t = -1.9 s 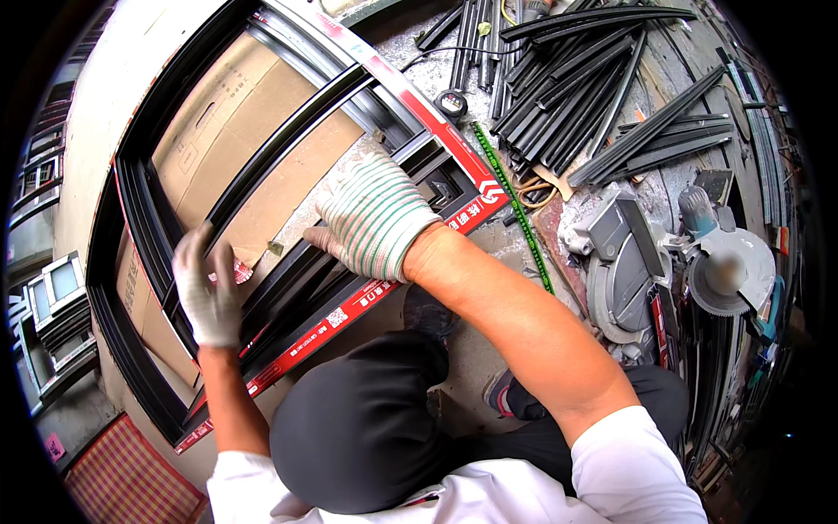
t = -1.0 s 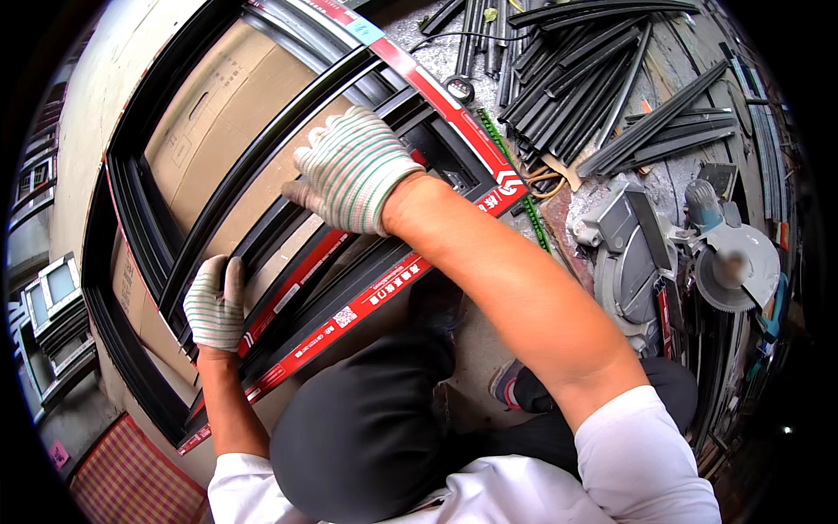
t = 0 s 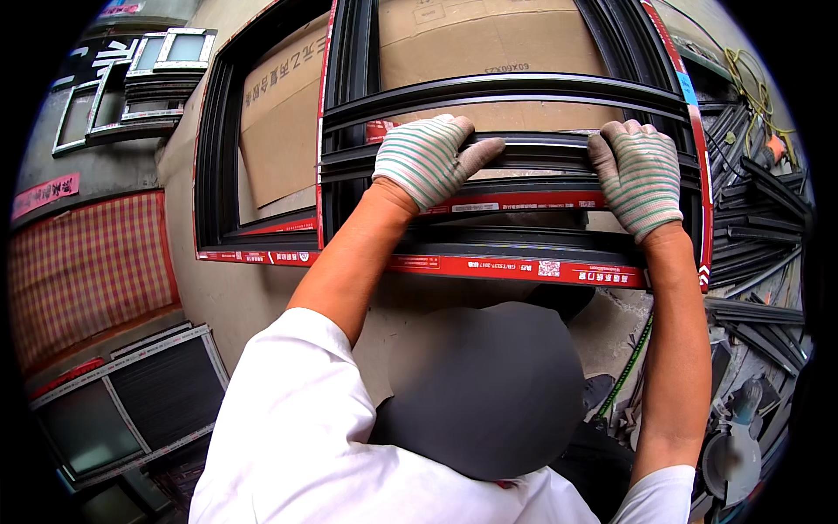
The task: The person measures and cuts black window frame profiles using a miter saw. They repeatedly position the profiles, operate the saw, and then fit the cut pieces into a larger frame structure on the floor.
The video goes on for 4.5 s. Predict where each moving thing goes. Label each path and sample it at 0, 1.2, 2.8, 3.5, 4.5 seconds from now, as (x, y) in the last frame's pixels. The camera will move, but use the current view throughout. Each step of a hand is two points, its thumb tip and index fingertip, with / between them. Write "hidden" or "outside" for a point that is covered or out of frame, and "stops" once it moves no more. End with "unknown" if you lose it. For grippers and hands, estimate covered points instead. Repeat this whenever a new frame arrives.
black window frame profile with red label film: (517, 152) (526, 148) (558, 135) (557, 141) (608, 140)
left hand: (494, 148)/(462, 142) (456, 145)/(439, 145) (510, 153)/(512, 135) (523, 160)/(520, 134) (588, 174)/(567, 115)
right hand: (591, 137)/(609, 140) (566, 135)/(584, 134) (552, 154)/(555, 143) (557, 157)/(564, 134) (626, 437)/(635, 432)

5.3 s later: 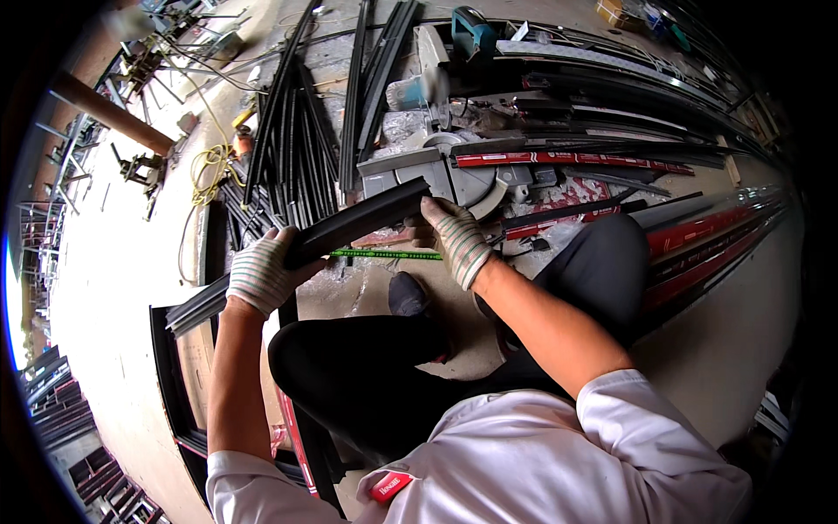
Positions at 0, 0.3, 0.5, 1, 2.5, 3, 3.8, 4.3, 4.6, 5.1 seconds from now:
black window frame profile with red label film: (301, 246) (329, 213) (344, 206) (362, 201) (364, 184) stops
miter saw with teal handle: (439, 85) (439, 85) (439, 85) (439, 85) (439, 85) (454, 106) (480, 144) (480, 161) stops
left hand: (320, 266)/(295, 243) (344, 227)/(329, 209) (356, 220)/(344, 205) (363, 209)/(359, 194) (369, 184)/(361, 184) stops
right hand: (424, 198)/(417, 204) (440, 191)/(435, 195) (447, 189)/(443, 194) (451, 185)/(446, 195) (542, 11)/(545, 17) unknown

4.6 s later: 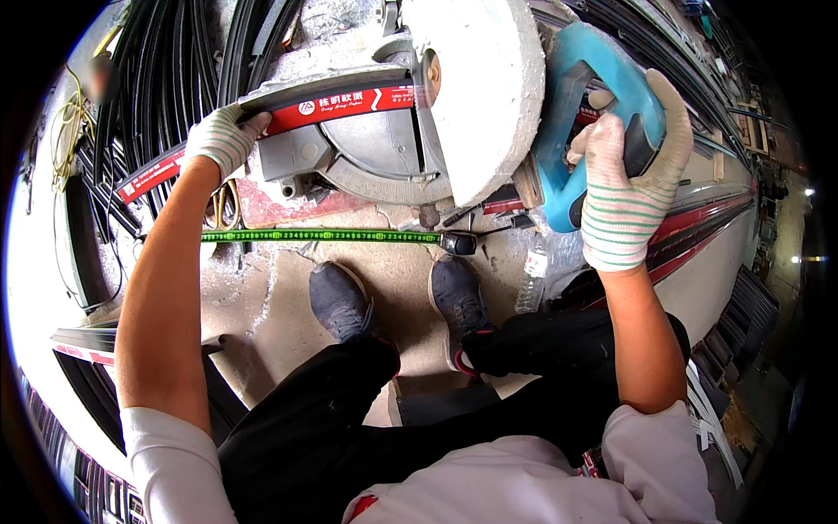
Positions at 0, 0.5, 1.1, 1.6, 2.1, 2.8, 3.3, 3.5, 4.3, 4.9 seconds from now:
miter saw with teal handle: (484, 105) (484, 103) (496, 86) (498, 85) (499, 85) (495, 88) (489, 95) (490, 96) (483, 101) (479, 107)
right hand: (597, 116)/(641, 76) (599, 115)/(648, 74) (627, 59)/(650, 17) (630, 59)/(649, 17) (630, 60)/(649, 20) (622, 69)/(648, 29) (613, 89)/(648, 52) (610, 96)/(646, 56) (598, 107)/(643, 68) (588, 130)/(638, 90)

